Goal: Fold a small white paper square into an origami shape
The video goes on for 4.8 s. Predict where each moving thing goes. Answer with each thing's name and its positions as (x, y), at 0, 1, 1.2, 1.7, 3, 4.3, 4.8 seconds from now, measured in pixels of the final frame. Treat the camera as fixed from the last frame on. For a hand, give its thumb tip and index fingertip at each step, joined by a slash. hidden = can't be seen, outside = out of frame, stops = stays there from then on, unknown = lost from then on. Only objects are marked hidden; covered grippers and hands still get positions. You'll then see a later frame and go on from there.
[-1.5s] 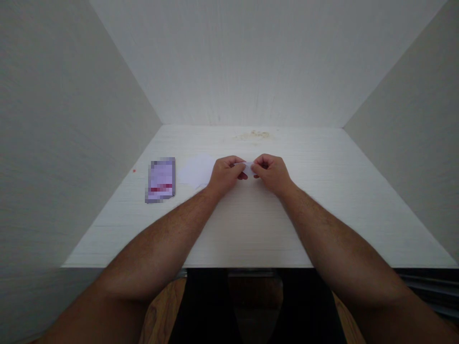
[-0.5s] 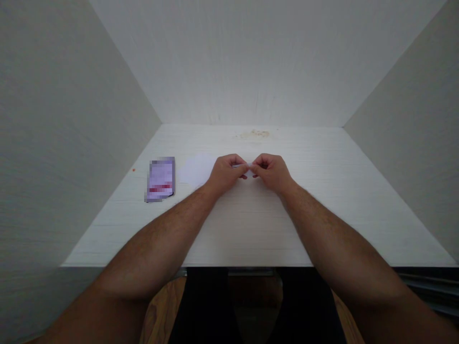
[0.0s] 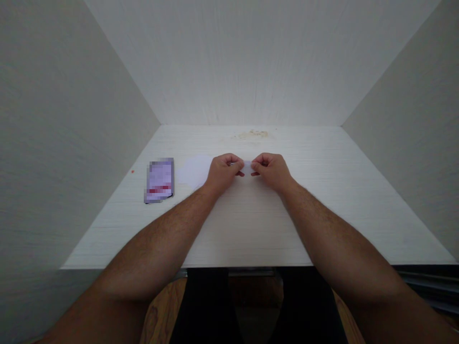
small folded white paper: (247, 167) (245, 162) (243, 162) (244, 164) (250, 154) (247, 170) (247, 171)
left hand: (245, 163)/(242, 166) (247, 163)/(246, 167) (248, 165)/(247, 168) (248, 165)/(246, 169) (244, 170)/(254, 154) (246, 171)/(245, 166) (246, 169)/(243, 166)

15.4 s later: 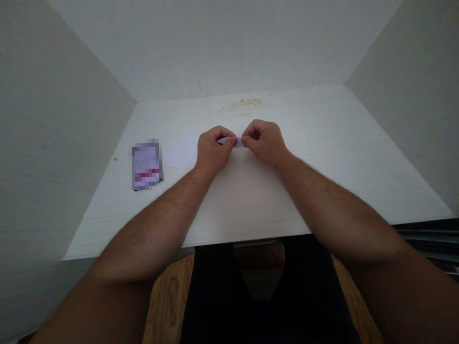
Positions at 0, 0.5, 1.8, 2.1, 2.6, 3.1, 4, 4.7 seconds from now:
small folded white paper: (238, 142) (237, 142) (237, 131) (235, 134) (235, 133) (234, 134) stops

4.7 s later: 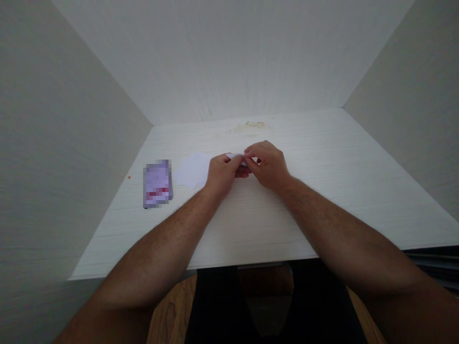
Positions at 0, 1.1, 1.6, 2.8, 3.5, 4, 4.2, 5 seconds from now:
left hand: (245, 157)/(247, 163) (245, 155)/(246, 160) (246, 159)/(246, 162) (247, 158)/(243, 162) (249, 162)/(244, 162) (246, 163)/(243, 163) (246, 163)/(243, 164) (247, 161)/(239, 154)

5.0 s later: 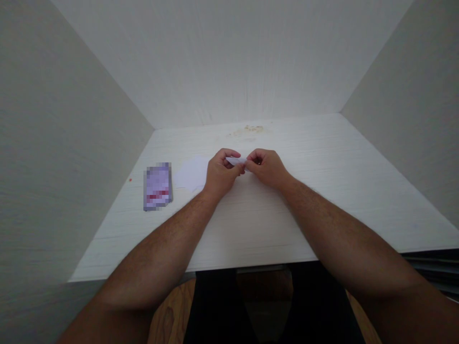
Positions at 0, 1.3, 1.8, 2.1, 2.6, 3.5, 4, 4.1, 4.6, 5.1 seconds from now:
small folded white paper: (239, 161) (243, 163) (245, 166) (245, 167) (247, 169) (245, 167) (242, 164) (241, 165) (244, 166) (243, 161)
left hand: (247, 165)/(239, 157) (247, 167)/(239, 155) (250, 169)/(242, 157) (250, 169)/(243, 158) (250, 170)/(246, 160) (248, 168)/(242, 157) (246, 167)/(239, 156) (246, 167)/(238, 156) (244, 165)/(241, 154) (238, 156)/(242, 158)

